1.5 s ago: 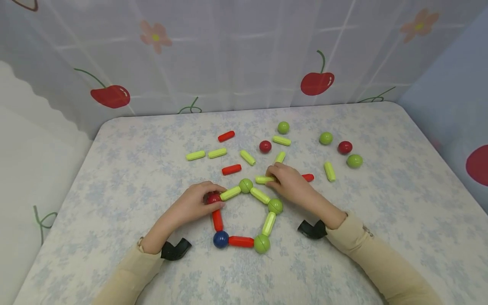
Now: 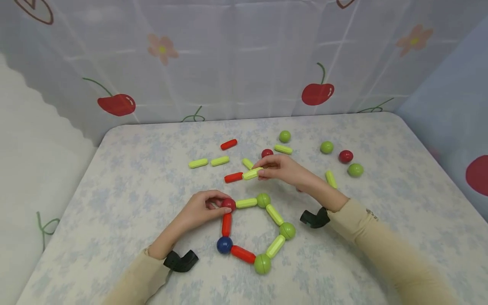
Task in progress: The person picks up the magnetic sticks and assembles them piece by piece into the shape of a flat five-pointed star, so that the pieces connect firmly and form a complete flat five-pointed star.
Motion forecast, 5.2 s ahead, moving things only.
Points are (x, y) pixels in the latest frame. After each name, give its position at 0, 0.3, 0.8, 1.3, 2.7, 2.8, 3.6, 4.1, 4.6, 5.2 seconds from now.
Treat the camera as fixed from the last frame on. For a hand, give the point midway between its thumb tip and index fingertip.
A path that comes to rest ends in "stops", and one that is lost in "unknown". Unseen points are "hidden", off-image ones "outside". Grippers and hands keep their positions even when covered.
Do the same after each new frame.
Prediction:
lime green magnetic stick: (252, 174) (243, 183) (238, 190) stops
red magnetic stick: (233, 177) (233, 177) (233, 177) (233, 177) (248, 168) (251, 169) (253, 187) stops
right hand: (258, 172) (248, 177) (241, 184) (239, 182) (254, 164) (255, 164) (251, 182) stops

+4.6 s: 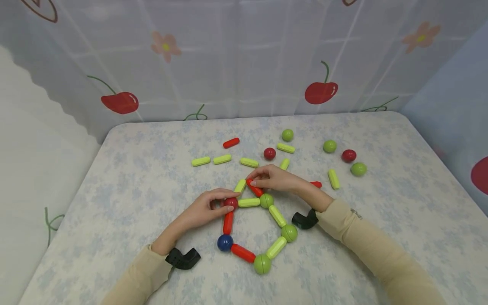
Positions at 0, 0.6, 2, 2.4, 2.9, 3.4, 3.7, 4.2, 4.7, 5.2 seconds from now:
red magnetic ball: (270, 154) (270, 154) (260, 151) (246, 170) (246, 172) (248, 172) (248, 173) (246, 174) stops
left hand: (238, 202) (239, 201) (238, 202) (239, 202) (239, 202) (237, 200) (236, 198) (236, 202) (234, 196) (247, 180)
right hand: (252, 183) (251, 183) (258, 154) (245, 172) (246, 177) (248, 176) (248, 174) (260, 180) (285, 218) (286, 234)

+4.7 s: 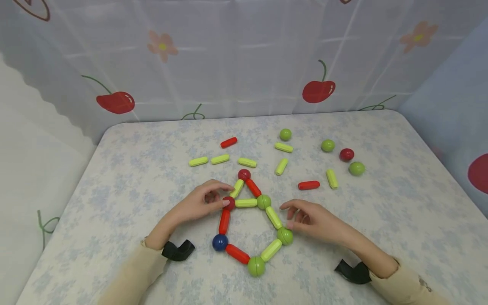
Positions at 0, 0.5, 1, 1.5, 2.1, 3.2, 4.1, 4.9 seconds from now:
lime green magnetic stick: (237, 189) (236, 190) (217, 213) (212, 223) (212, 223) (213, 225) (211, 229) (211, 229)
red magnetic stick: (254, 188) (253, 188) (227, 199) (218, 205) (218, 205) (217, 203) (217, 205) (220, 206)
red magnetic ball: (244, 175) (243, 176) (210, 197) (200, 210) (202, 211) hidden hidden hidden
lime green magnetic stick: (282, 167) (282, 167) (282, 167) (282, 167) (282, 168) (247, 182) (243, 186) (243, 188)
left hand: (233, 197) (245, 180) (217, 198) (218, 210) (223, 215) (228, 205) (230, 203) (237, 205)
right hand: (284, 218) (285, 235) (282, 202) (273, 191) (287, 165) (253, 178) (247, 180) (251, 171)

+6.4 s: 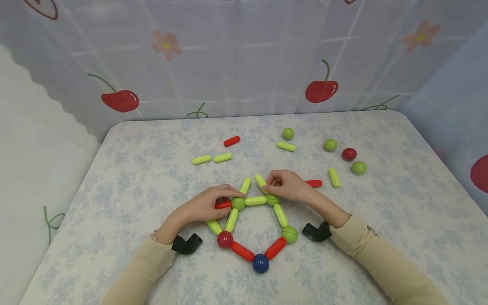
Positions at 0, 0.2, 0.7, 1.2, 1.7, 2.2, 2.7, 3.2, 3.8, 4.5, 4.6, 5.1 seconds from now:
green magnetic ball: (288, 133) (288, 133) (288, 133) (288, 133) (288, 133) (288, 132) (267, 145) (248, 173) (248, 174) (248, 175) (254, 174) (253, 172)
left hand: (240, 204) (240, 204) (240, 204) (240, 204) (240, 203) (241, 203) (240, 204) (240, 204) (239, 205) (240, 183) (247, 182) (250, 192)
right hand: (267, 189) (268, 189) (267, 190) (268, 190) (281, 168) (287, 131) (265, 146) (246, 173) (248, 176) (281, 195) (287, 210) (288, 242)

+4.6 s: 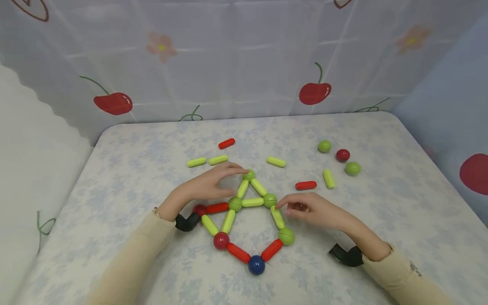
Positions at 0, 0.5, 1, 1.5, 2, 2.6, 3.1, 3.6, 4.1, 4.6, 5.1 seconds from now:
pentagon of magnetic sticks and balls: (254, 230) (255, 229) (260, 214) (258, 211) (259, 220) (259, 220) (259, 222) (258, 225) stops
lime green magnetic stick: (210, 225) (211, 226) (238, 253) (256, 257) (244, 271) stops
red magnetic stick: (217, 208) (218, 209) (225, 237) (237, 248) (227, 257) stops
red magnetic ball: (200, 210) (200, 213) (217, 258) (240, 272) (224, 282) stops
lime green magnetic stick: (242, 189) (242, 189) (224, 206) (218, 219) (215, 223) stops
lime green magnetic stick: (258, 187) (258, 186) (229, 188) (219, 199) (222, 200) stops
green magnetic ball: (249, 175) (248, 174) hidden hidden hidden hidden hidden hidden hidden (201, 217) (201, 217)
lime green magnetic stick: (276, 162) (276, 162) (276, 162) (276, 162) (275, 163) (253, 181) (249, 184) (246, 184) stops
red magnetic stick: (306, 186) (306, 186) (306, 186) (306, 186) (306, 186) (306, 186) (306, 186) (306, 186) (306, 186) (293, 176) (262, 181)
left hand: (243, 184) (245, 193) (228, 212) (231, 195) (234, 199) (235, 198) (236, 198) (236, 198) (241, 200) (247, 198) (246, 199)
right hand: (282, 211) (284, 244) (282, 204) (271, 191) (281, 167) (259, 180) (254, 181) (251, 179) (270, 175) (292, 182) (262, 178)

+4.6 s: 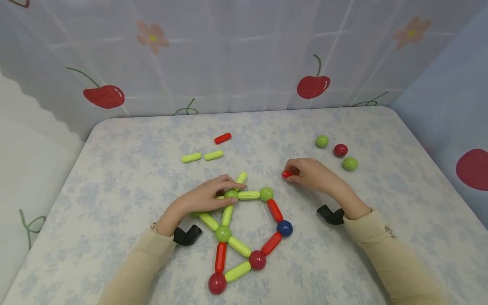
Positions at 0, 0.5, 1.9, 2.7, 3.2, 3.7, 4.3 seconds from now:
red magnetic stick: (290, 174) (259, 178) (256, 181) stops
green magnetic ball: (350, 164) (350, 164) (350, 164) (299, 155) (249, 165) stops
right hand: (289, 178) (258, 174) unknown

